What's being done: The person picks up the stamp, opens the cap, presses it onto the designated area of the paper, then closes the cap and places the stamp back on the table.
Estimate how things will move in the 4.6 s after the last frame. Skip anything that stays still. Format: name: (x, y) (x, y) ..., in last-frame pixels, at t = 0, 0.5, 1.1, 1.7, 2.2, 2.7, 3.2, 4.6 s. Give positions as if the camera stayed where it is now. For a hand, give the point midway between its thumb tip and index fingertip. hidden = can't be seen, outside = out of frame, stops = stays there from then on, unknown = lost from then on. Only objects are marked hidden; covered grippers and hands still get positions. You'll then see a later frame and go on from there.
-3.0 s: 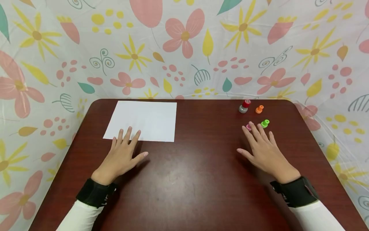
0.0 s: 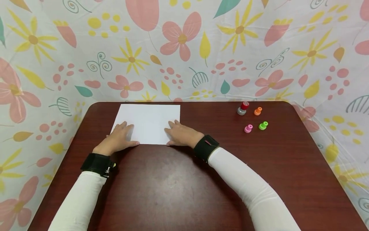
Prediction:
white sheet of paper: (147, 123) (154, 124) (163, 125) (174, 126) (183, 126) (194, 127) (198, 126) (202, 127)
left hand: (141, 134) (146, 135) (156, 136) (168, 137) (177, 138) (187, 138) (192, 140) (189, 141)
right hand: (171, 137) (178, 138) (189, 139) (200, 139) (210, 141) (221, 141) (227, 140) (246, 105)

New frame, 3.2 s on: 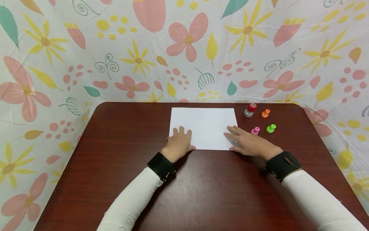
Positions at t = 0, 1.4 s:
right hand: (233, 143) (253, 107)

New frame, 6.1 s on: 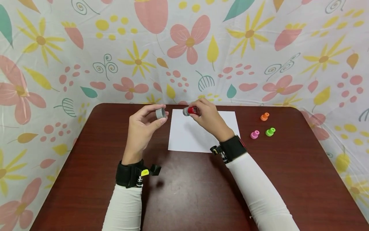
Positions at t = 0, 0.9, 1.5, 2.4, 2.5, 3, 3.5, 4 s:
red and gray stamp: (190, 110) (181, 106) (179, 107) stops
right hand: (195, 111) (185, 107) (183, 108) (184, 110) stops

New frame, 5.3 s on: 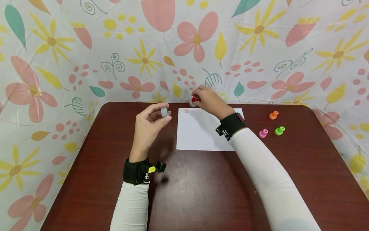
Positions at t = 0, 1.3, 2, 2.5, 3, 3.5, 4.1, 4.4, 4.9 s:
red and gray stamp: (195, 99) (206, 121) (203, 123) (198, 123) (186, 124) (154, 112) (146, 109) stops
gray stamp cap: (164, 112) (186, 119) (189, 122) (188, 126) (182, 127) (163, 120) (148, 114) stops
left hand: (174, 112) (196, 120) (200, 122) (201, 124) (191, 125) (164, 114) (152, 109) stops
right hand: (199, 99) (210, 122) (205, 124) (202, 123) (202, 123) (225, 119) (244, 120) (248, 118) (271, 107)

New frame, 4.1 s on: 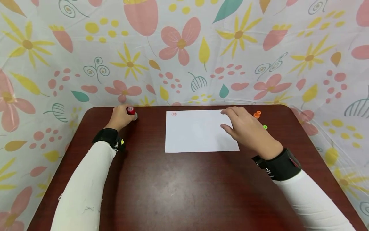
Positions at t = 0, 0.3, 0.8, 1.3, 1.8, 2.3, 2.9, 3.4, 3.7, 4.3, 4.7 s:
small orange stamp: (257, 114) (257, 114) (257, 114) (257, 114) (257, 116) (256, 116) (256, 111) (246, 108) (227, 115) (199, 126) (197, 124)
orange stamp cap: (256, 117) (256, 117) (256, 117) (256, 117) (256, 117) (255, 118) (255, 113) (243, 110) (223, 117) (195, 127) (192, 125)
left hand: (139, 113) (138, 114) (138, 112) (136, 110) (151, 123) (166, 138) (169, 135) (173, 128) (177, 125) (191, 124) (197, 122)
right hand: (229, 120) (233, 118) (253, 107) (262, 107) (262, 112) (261, 114) (262, 111) (250, 109) (231, 116) (205, 128) (200, 127)

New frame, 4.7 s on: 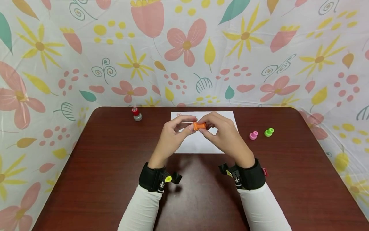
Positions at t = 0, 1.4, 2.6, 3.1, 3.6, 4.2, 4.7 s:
small orange stamp: (200, 126) (198, 125) (198, 110) (194, 109) (192, 110) (191, 114) (191, 114)
orange stamp cap: (195, 126) (190, 124) (171, 116) (168, 116) stops
left hand: (201, 123) (197, 124) (177, 117) (176, 116) stops
right hand: (204, 128) (204, 128) (201, 111) (198, 109) (199, 111) stops

